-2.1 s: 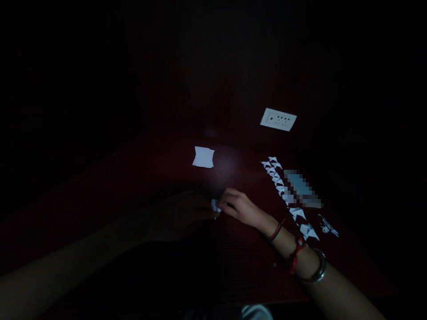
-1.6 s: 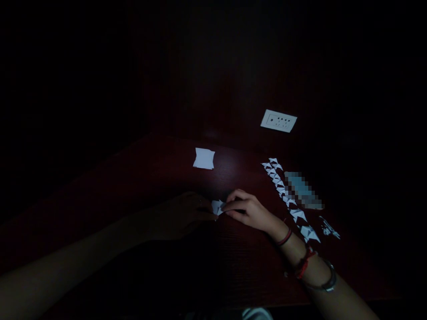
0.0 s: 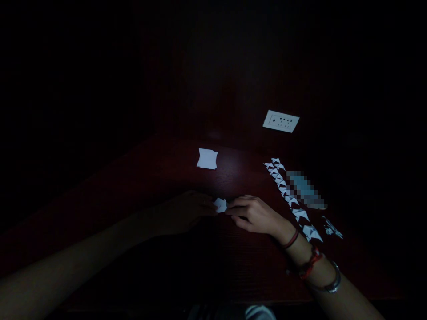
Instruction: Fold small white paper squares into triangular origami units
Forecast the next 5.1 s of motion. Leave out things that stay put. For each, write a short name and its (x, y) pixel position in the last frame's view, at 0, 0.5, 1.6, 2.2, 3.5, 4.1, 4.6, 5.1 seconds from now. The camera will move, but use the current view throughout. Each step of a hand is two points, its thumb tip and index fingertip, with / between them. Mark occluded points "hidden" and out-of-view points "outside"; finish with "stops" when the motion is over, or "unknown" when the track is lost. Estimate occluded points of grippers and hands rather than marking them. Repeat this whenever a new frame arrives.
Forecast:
small folded white origami paper: (221, 205) (222, 205) (227, 210) (230, 211) stops
left hand: (203, 215)/(220, 215) (204, 215)/(221, 212) (204, 217)/(222, 217) (212, 221)/(226, 215) stops
right hand: (234, 219)/(226, 216) (234, 218)/(226, 216) (231, 204)/(227, 198) (231, 205)/(227, 197) (236, 208)/(239, 217) (236, 211)/(228, 211) (234, 213)/(229, 212) (237, 215)/(230, 215)

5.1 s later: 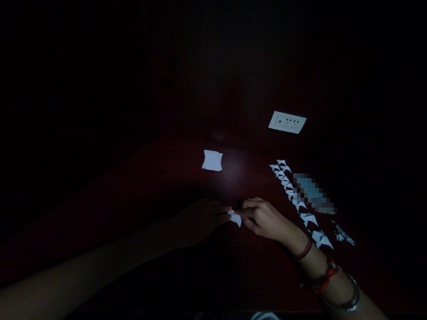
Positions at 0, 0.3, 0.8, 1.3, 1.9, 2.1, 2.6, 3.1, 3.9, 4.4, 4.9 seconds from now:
right hand: (244, 219)/(237, 219) (247, 220)/(238, 220) (244, 215)/(234, 212) (244, 215)/(236, 216) (240, 214)/(236, 208) (239, 213)/(236, 209) (238, 211)/(236, 208) (238, 208)/(234, 200) (237, 208)/(229, 201) (240, 211)/(228, 203) (237, 210)/(234, 206)

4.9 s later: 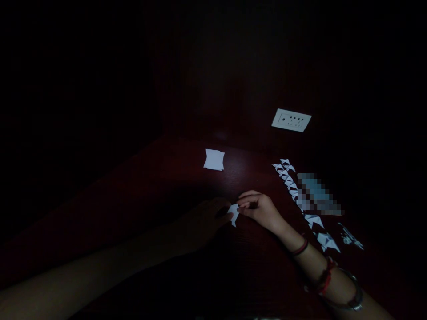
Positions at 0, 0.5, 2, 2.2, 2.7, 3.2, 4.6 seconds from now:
left hand: (217, 223)/(235, 216) (216, 224)/(236, 216) (216, 224)/(234, 217) (216, 223)/(234, 218) (227, 219)/(228, 208) (224, 208)/(223, 211) (226, 209)/(228, 209)

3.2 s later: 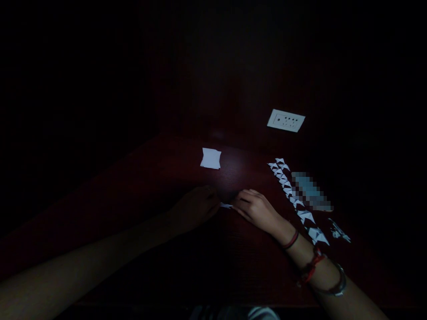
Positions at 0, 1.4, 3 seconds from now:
left hand: (219, 205)/(219, 207) (221, 206)/(223, 206) (211, 195)/(219, 196)

